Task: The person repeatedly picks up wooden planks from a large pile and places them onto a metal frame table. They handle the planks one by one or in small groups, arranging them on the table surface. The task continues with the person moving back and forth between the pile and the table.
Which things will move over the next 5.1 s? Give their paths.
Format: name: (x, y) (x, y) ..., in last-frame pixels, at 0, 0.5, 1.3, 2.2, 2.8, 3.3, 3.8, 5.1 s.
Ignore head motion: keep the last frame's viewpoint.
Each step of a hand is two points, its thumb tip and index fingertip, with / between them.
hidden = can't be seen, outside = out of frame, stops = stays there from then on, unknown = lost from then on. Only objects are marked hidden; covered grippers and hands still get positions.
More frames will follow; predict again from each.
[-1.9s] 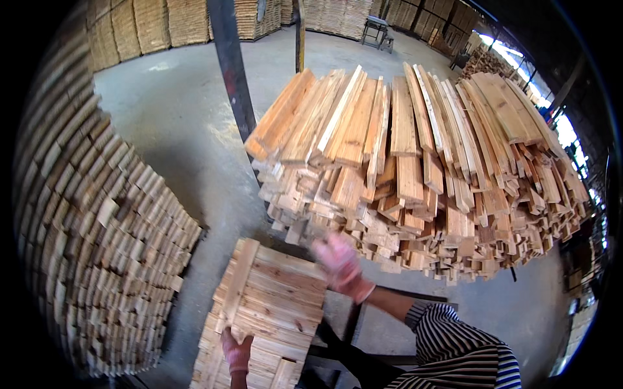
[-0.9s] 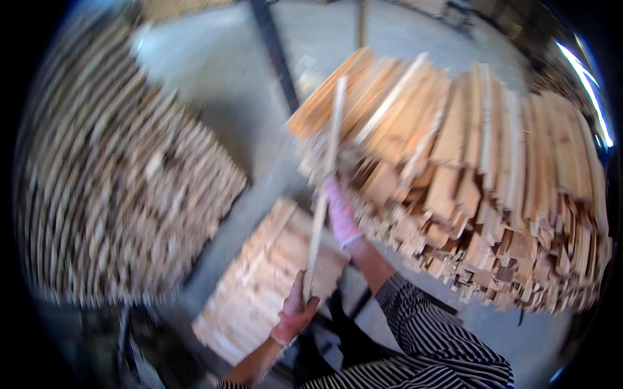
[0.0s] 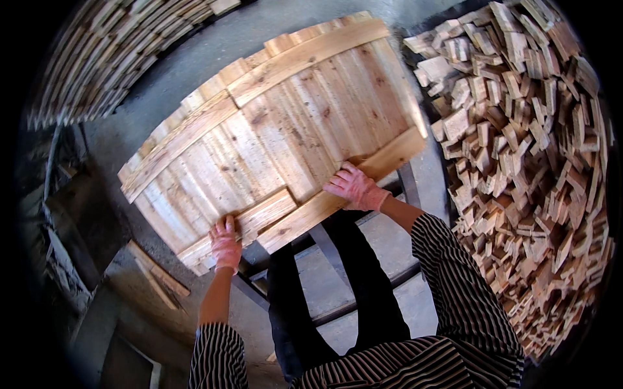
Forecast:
single long wooden plank: (346, 191) (348, 165) (351, 172) stops
left hand: (240, 239)/(230, 213) (231, 233)/(218, 203) (285, 148)/(274, 97) unknown
right hand: (344, 209)/(329, 186) (353, 164)/(343, 155) (444, 156)/(474, 114) (585, 106)/(587, 108) (587, 105)/(588, 107) unknown

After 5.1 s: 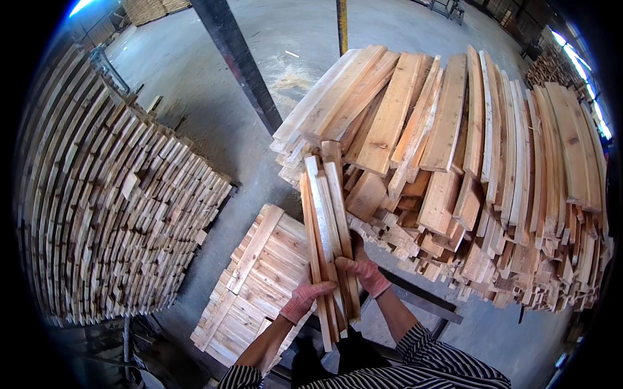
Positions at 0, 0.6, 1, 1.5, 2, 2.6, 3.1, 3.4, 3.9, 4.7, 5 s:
thick bundle of orange and pale planks: (328, 243) (248, 289) (211, 326) (215, 316) (230, 335) (236, 330) (228, 341) (225, 344) (229, 341) stops
left hand: (334, 285)/(323, 260) (304, 343)/(292, 319) (266, 350)/(254, 333) (256, 335)/(247, 322) (234, 339)/(239, 332) (233, 346)/(220, 354) (221, 352)/(213, 355) stops
right hand: (337, 261)/(345, 231) (295, 323)/(277, 274) (249, 329)/(221, 296) (249, 321)/(227, 297) (242, 330)/(246, 311) (245, 331)/(242, 313) (235, 345)/(227, 329) (245, 318)/(242, 301) (240, 330)/(239, 314) (243, 322)/(236, 307) (266, 302)/(260, 284)

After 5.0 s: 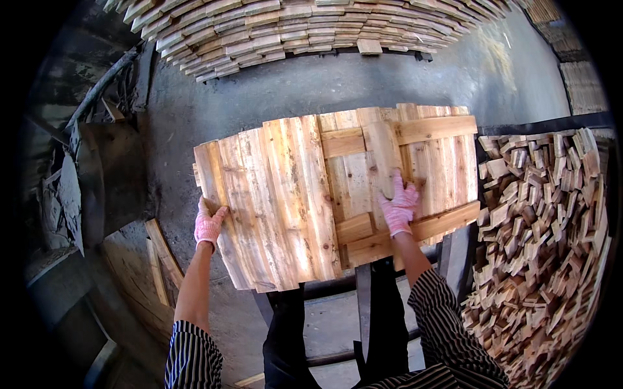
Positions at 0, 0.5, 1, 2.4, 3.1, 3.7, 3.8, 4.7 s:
thick bundle of orange and pale planks: (287, 202) (287, 202) (284, 205) hidden hidden (260, 206) stops
small bundle of tan planks: hidden hidden hidden (608, 164) (571, 188) (557, 171) (540, 183) (380, 241)
left hand: (224, 209)/(201, 195) (225, 201)/(224, 205) (221, 207)/(206, 200) (593, 167)/(604, 145) (552, 284)/(564, 230) (540, 223)/(534, 215) (538, 227)/(528, 203) (351, 230)/(352, 213)
right hand: (379, 194)/(398, 168) (335, 190)/(352, 167) (324, 203)/(337, 171) (596, 205)/(597, 199) (562, 196)/(547, 173) (559, 241)/(561, 194) (544, 235)/(546, 185) (396, 264)/(402, 219)

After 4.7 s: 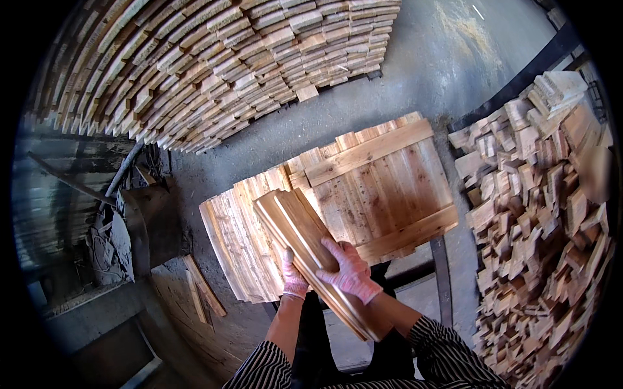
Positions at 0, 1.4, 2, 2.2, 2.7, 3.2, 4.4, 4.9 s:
small bundle of tan planks: (316, 258) (313, 215) (338, 211) (354, 200) (347, 195) (388, 215) stops
bundle of whitish planks: (563, 85) (563, 85) (563, 85) (563, 85) (563, 85) (563, 85) (551, 81) (586, 113)
left hand: (286, 250)/(302, 237) (293, 209)/(305, 208) (320, 229)/(341, 227) (356, 303)/(349, 293) (312, 270)/(326, 264) (337, 224)/(345, 225) (514, 90)/(512, 58) (538, 145)/(516, 103)
right hand: (319, 275)/(326, 240) (320, 238)/(334, 212) (349, 238)/(359, 207) (377, 211)/(390, 187) (357, 211)/(366, 188) (417, 239)/(437, 213) (572, 200)/(587, 193) (564, 175)/(568, 162)

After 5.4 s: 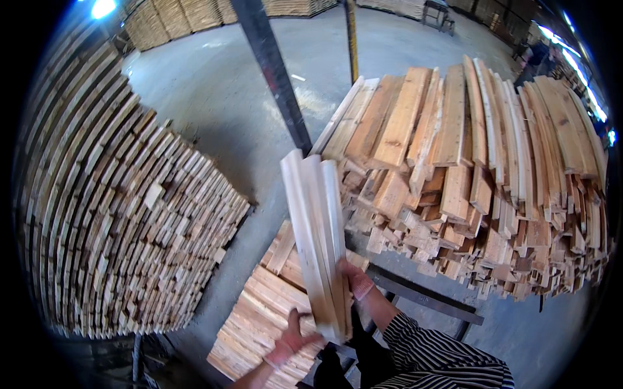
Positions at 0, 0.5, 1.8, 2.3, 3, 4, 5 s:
bundle of whitish planks: (316, 243) (240, 292) (287, 300) (299, 284) (307, 273) (320, 258) (405, 292)
left hand: (319, 336)/(303, 308) (269, 327)/(253, 295) (281, 310)/(289, 304) (282, 296)/(290, 293) (284, 288)/(293, 283) (307, 287)/(294, 278) (503, 197)/(484, 162)
right hand: (333, 255)/(315, 250) (279, 335)/(269, 297) (295, 310)/(292, 294) (308, 277)/(309, 262) (316, 269)/(316, 254) (330, 269)/(327, 256) (443, 310)/(451, 297)

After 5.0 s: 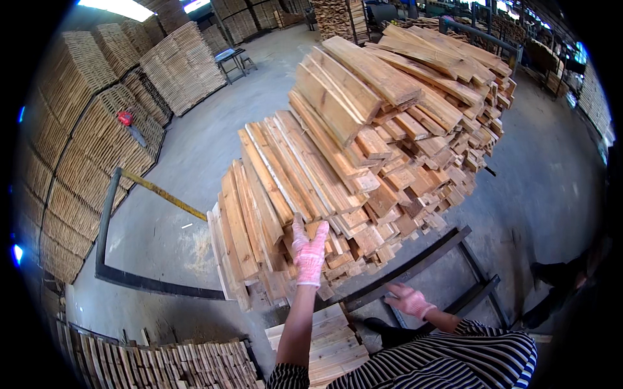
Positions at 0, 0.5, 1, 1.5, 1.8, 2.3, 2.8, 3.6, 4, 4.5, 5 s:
bundle of narrow light-brown planks: (310, 165) (313, 161) (298, 165) (330, 216) (362, 243) (353, 214) (324, 225) (371, 256) (365, 273) (328, 306) (285, 363)
left hand: (324, 224)/(296, 215) (337, 203)/(318, 212) (299, 203)/(290, 209) (351, 281)/(333, 274) (301, 235)/(281, 230) (293, 190)/(277, 181) (352, 282)/(351, 274) (383, 259)/(379, 249) (397, 277)/(392, 265) (477, 320)/(473, 304) (494, 346)/(493, 329)
right hand: (387, 300)/(387, 285) (351, 216)/(354, 200) (307, 217)/(310, 208) (351, 235)/(329, 248) (393, 275)/(380, 278) (393, 288)/(376, 257) (353, 265)/(337, 258) (383, 288)/(390, 250) (385, 311)/(381, 266) (360, 355)/(354, 306) outside/(350, 374)

